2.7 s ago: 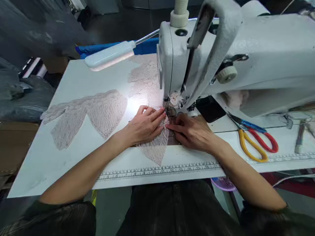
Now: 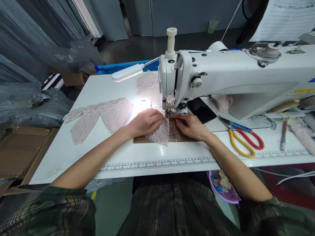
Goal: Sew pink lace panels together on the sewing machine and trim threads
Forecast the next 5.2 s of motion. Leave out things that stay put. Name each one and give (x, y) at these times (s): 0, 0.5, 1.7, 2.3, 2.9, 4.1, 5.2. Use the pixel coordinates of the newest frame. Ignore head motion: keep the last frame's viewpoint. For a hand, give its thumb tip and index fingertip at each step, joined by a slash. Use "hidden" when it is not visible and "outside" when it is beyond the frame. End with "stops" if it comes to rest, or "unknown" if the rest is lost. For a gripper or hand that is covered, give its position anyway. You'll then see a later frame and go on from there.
left hand: (161, 122)/(164, 120) (162, 136)/(161, 140) (161, 132)/(160, 135) (160, 134)/(162, 136) (162, 137)/(166, 137) (164, 133)/(166, 132) (165, 130)/(165, 132)
right hand: (177, 121)/(170, 119) (170, 144)/(166, 136) (162, 146)/(165, 137) (175, 127)/(171, 126) (176, 125)/(167, 123) (172, 129)/(164, 124) (174, 127)/(167, 122)

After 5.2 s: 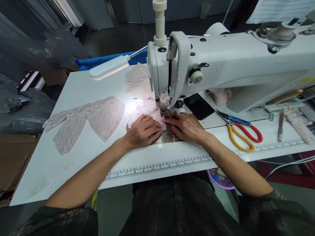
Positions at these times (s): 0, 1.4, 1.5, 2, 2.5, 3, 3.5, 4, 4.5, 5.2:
pink lace panel: (149, 114) (149, 114) (148, 113) (147, 111) (148, 110) (147, 106) (147, 104) (147, 103) (146, 102) (146, 100)
left hand: (161, 131)/(161, 133) (161, 135)/(161, 133) (161, 135)/(161, 132) (161, 135)/(162, 127) (161, 133)/(162, 122) (161, 132)/(160, 119) (161, 132)/(160, 117) stops
right hand: (171, 126)/(163, 121) (170, 129)/(161, 125) (170, 128)/(161, 123) (169, 126)/(161, 120) (169, 127)/(162, 122) (171, 125)/(163, 120) (175, 107)/(172, 115) (171, 120)/(168, 113) stops

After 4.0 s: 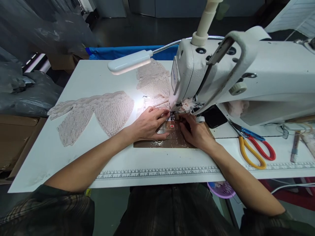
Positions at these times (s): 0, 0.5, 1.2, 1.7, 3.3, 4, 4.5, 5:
pink lace panel: (94, 106) (94, 106) (94, 106) (94, 106) (95, 109) (93, 113) (78, 102) (85, 121)
left hand: (169, 135)/(171, 117) (169, 132)/(171, 118) (170, 131)/(171, 117) (169, 131)/(172, 116) (83, 101)/(82, 95) (115, 114)/(115, 119) (48, 93)/(70, 95) unknown

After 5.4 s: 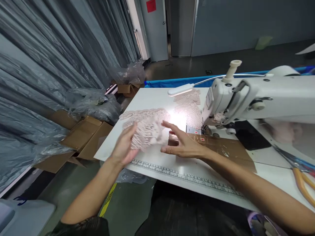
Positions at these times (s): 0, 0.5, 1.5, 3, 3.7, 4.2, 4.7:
pink lace panel: (148, 134) (196, 182) (211, 149) (189, 148) (192, 148) (192, 147) (190, 147)
left hand: (135, 121)/(144, 120) (202, 163)/(202, 149) (192, 147)/(197, 141) (188, 139)/(182, 127) (191, 143)/(184, 128) stops
right hand: (161, 149)/(160, 127) (201, 198)/(205, 193) (226, 143)/(226, 141) (206, 145)/(197, 138) (210, 146)/(204, 144) (209, 147)/(200, 142) (210, 153)/(199, 149)

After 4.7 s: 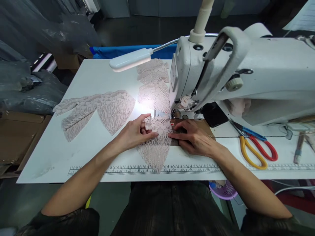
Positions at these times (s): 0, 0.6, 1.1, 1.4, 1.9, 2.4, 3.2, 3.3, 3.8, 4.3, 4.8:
pink lace panel: (157, 141) (157, 141) (157, 142) (157, 142) (159, 136) (159, 135) (160, 135) (160, 135) (161, 130) (161, 125) (160, 122)
left hand: (158, 134)/(151, 115) (155, 131)/(151, 112) (168, 134)/(171, 130) (167, 136)/(170, 125) (168, 131)/(170, 118) (168, 130)/(172, 118) (169, 133)/(171, 126) (169, 134)/(171, 126) (170, 128)/(171, 119) (166, 114)/(167, 109) (166, 109)/(165, 99)
right hand: (179, 140)/(168, 138) (178, 141)/(167, 138) (178, 141)/(167, 138) (178, 140)/(168, 138) (178, 135)/(168, 132) (178, 134)/(169, 130) (178, 135)/(169, 131) (178, 135)/(170, 130) (178, 129)/(170, 122) (179, 131)/(171, 124) (182, 128)/(173, 120)

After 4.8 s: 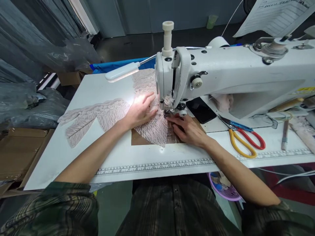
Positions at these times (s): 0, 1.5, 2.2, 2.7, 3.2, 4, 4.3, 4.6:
pink lace panel: (154, 123) (153, 122) (153, 123) (152, 121) (152, 118) (151, 115) stops
left hand: (158, 111)/(157, 102) (158, 139)/(160, 141) (161, 141)/(164, 142) (160, 138)/(163, 142) (162, 133)/(164, 134) (164, 128)/(164, 129) (163, 129)/(164, 130) (165, 131)/(164, 132)
right hand: (174, 126)/(166, 120) (175, 124)/(170, 121) (173, 131)/(164, 128) (173, 131)/(164, 128) (172, 128)/(165, 122) (173, 125)/(166, 119) (175, 126)/(166, 121) (173, 130)/(165, 126)

